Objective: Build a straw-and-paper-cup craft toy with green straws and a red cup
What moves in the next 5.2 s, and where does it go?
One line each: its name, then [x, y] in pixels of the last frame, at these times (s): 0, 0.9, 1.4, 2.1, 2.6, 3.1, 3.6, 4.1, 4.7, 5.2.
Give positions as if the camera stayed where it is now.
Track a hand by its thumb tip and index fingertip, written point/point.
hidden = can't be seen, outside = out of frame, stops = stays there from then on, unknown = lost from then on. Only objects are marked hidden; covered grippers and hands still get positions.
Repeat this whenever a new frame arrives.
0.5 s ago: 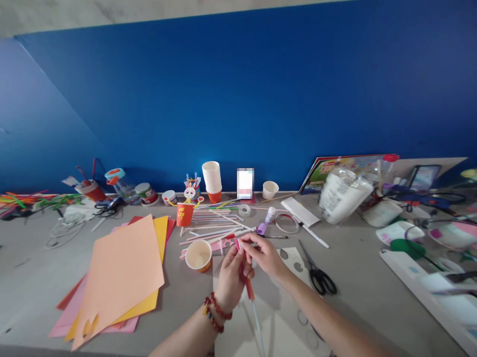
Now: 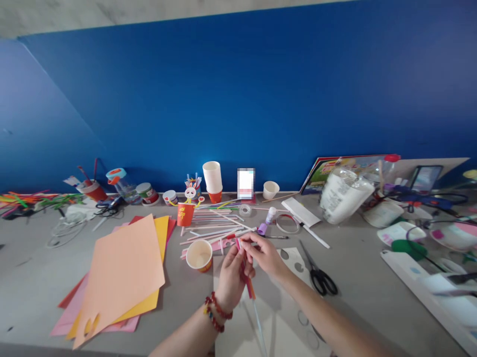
short pink and orange straws: [246, 272] [246, 271] [247, 273] [244, 268] [229, 258] [229, 260] [230, 261] [229, 266] [230, 269] [223, 266]
pale blue-white straw: [254, 305] [254, 302] [254, 302] [253, 301] [243, 285] [246, 291] [244, 294] [248, 304] [246, 303] [242, 295]
pale pink bendy straw: [270, 207] [268, 209] [271, 206] [276, 202] [258, 241] [262, 254] [263, 266] [264, 259] [260, 272] [254, 258]
left hand: [246, 248]/[245, 251] [244, 247]/[249, 245] [245, 248]/[250, 246] [242, 246]/[245, 245] [229, 235]/[230, 229] [224, 232]/[227, 233] [230, 234]/[234, 236] [223, 235]/[228, 239] [227, 239]/[233, 241] [219, 234]/[224, 238]
right hand: [242, 242]/[240, 244] [281, 209]/[278, 209] unknown

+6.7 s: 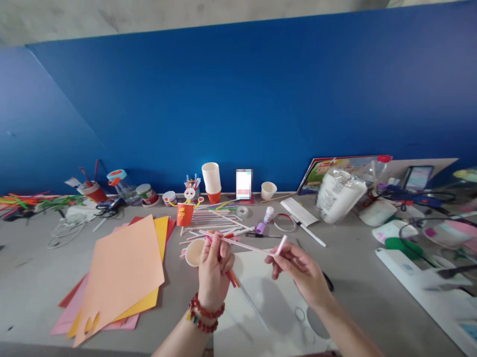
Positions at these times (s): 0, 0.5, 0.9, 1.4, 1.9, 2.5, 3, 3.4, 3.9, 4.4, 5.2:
short pink and orange straws: [223, 261] [231, 268] [241, 272] [247, 278] [246, 276] [245, 277] [247, 276] [245, 274] [247, 277] [246, 276] [243, 272]
pale blue-white straw: [241, 286] [247, 299] [251, 304] [254, 310] [248, 306] [246, 310] [248, 306] [247, 306] [250, 309] [249, 307] [249, 302]
pale pink bendy straw: [248, 247] [287, 197] [274, 206] stops
left hand: [220, 234]/[222, 239] [226, 239]/[235, 242] [242, 245]/[245, 246] [247, 249]/[251, 252] [249, 251]/[255, 257] [250, 251]/[254, 261] [250, 249]/[256, 260] [248, 249]/[250, 258] [251, 253]/[254, 264] [249, 252]/[252, 263] [245, 250]/[248, 258]
right hand: [276, 256]/[273, 256] [305, 200]/[305, 204] [287, 204]/[290, 201] [244, 243]/[242, 245] [245, 245]/[245, 246] [241, 245]/[242, 247] [242, 242]/[244, 248] [240, 239]/[241, 247] [242, 230]/[233, 230] [233, 220]/[227, 221] [224, 208]/[223, 206]

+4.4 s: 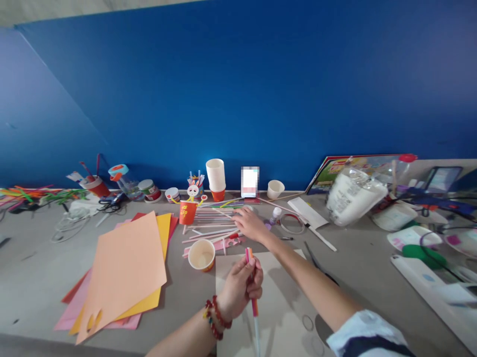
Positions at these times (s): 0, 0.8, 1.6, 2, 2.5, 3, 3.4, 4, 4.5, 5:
short pink and orange straws: [252, 283] [249, 278] [250, 278] [250, 279] [250, 278] [249, 278] [248, 275] [245, 271] stops
pale blue-white straw: [256, 316] [255, 311] [255, 311] [256, 312] [256, 312] [256, 310] [257, 308] [255, 301] stops
short yellow straw: [227, 203] [227, 207] [236, 197] [243, 194] [243, 195] hidden hidden hidden hidden hidden
left hand: [256, 257]/[258, 268] [251, 254]/[254, 262] [251, 254]/[254, 263] [251, 255]/[255, 263] [252, 255]/[254, 263] [249, 254]/[253, 261] [248, 252]/[251, 259] [245, 249]/[249, 250] stops
right hand: [237, 220]/[231, 220] [229, 206]/[227, 204] [238, 197]/[235, 198] [243, 194]/[242, 193] [244, 196]/[241, 193] [242, 204]/[238, 202] [235, 209]/[235, 204] [235, 210]/[235, 204] [232, 206]/[232, 200] [235, 203]/[236, 198]

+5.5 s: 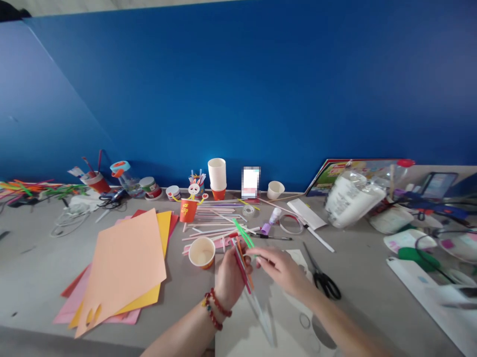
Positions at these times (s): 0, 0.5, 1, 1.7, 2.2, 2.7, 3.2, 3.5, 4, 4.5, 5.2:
short pink and orange straws: [242, 268] [244, 263] [248, 258] [242, 208] [236, 215] stops
pale blue-white straw: [255, 297] [263, 290] [259, 276] [250, 253] [240, 246] [243, 252] [262, 255] [250, 259] [250, 259] [260, 261] [260, 263]
green straw: [241, 233] [244, 237] [249, 237] [257, 184] [238, 250] [246, 264] [260, 283] [253, 278] [252, 275] [259, 289] [252, 295]
green straw: [245, 235] [249, 237] [252, 237] [260, 184] [248, 251] [277, 272] [270, 277] [265, 284] [269, 283] [275, 283] [283, 263]
left hand: [240, 245]/[244, 246] [241, 246]/[246, 243] [245, 247]/[249, 244] [255, 259]/[259, 256] [245, 250]/[247, 246] [245, 246]/[252, 247] [262, 262]/[262, 273] [251, 252]/[258, 256] [252, 252]/[260, 253] [262, 266]/[269, 268] [267, 276]/[264, 286]
right hand: [260, 259]/[247, 252] [251, 266]/[250, 268] [250, 252]/[252, 259] [250, 197]/[251, 204] [254, 282]/[246, 284] [287, 290]/[266, 279] [259, 251]/[262, 263] [260, 266]/[267, 281] [265, 261]/[265, 271] [272, 252]/[270, 262] [287, 236]/[286, 245]

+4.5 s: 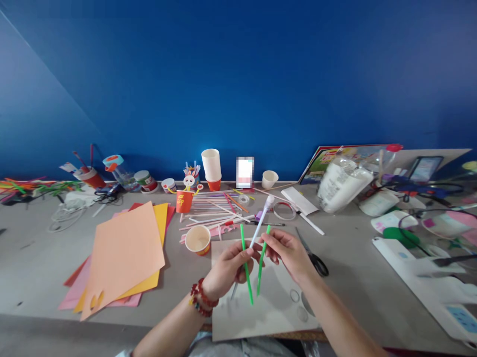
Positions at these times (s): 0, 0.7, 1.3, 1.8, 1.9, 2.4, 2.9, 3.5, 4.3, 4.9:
pale blue-white straw: [252, 243] [251, 245] [246, 250] [249, 246] [250, 246] [250, 245] [242, 249] [242, 248] [248, 255] [248, 255]
green straw: [247, 264] [241, 270] [241, 275] [241, 264] [242, 262] [244, 259] [255, 237] [260, 240] [250, 241] [252, 249]
green straw: [262, 259] [269, 240] [272, 236] [290, 241] [270, 240] [263, 231] [278, 228] [277, 233] [258, 248] [255, 251]
left hand: [253, 247]/[260, 250] [257, 255]/[255, 266] [253, 255]/[249, 270] [249, 245]/[259, 255] [251, 245]/[256, 259] [253, 244]/[256, 249] [248, 248]/[255, 257] [245, 246]/[244, 235] [255, 245]/[260, 254] [257, 252]/[261, 259]
right hand: [262, 234]/[261, 244] [276, 218]/[276, 227] [282, 212]/[282, 222] [279, 222]/[275, 233] [260, 238]/[258, 241] [247, 232]/[249, 235] [266, 210]/[272, 216] [265, 213]/[270, 219] [254, 220]/[241, 225] [247, 219]/[234, 225]

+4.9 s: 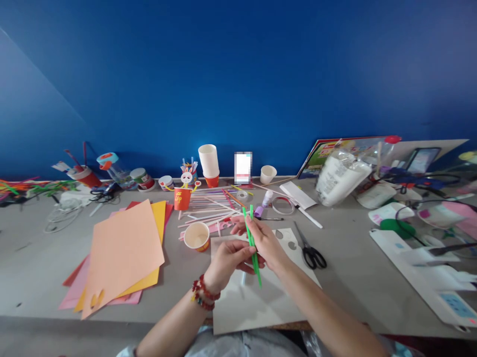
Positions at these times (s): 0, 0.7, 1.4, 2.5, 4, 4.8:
green straw: [251, 244] [239, 230] [235, 228] [234, 226] [236, 224] [210, 220]
green straw: [254, 246] [241, 229] [237, 226] [236, 224] [238, 225] [213, 218]
black-handled scissors: [309, 251] [309, 251] [309, 251] [309, 251] [331, 252] [247, 259]
left hand: [256, 247]/[261, 254] [245, 236]/[248, 240] [243, 235]/[244, 237] [243, 237]/[246, 240] [244, 232]/[246, 234] [229, 223]/[231, 221]
right hand: [245, 215]/[233, 221] [251, 259]/[252, 264] [243, 256]/[244, 262] [241, 255]/[244, 261] [328, 261]/[322, 267] [244, 270]/[245, 270]

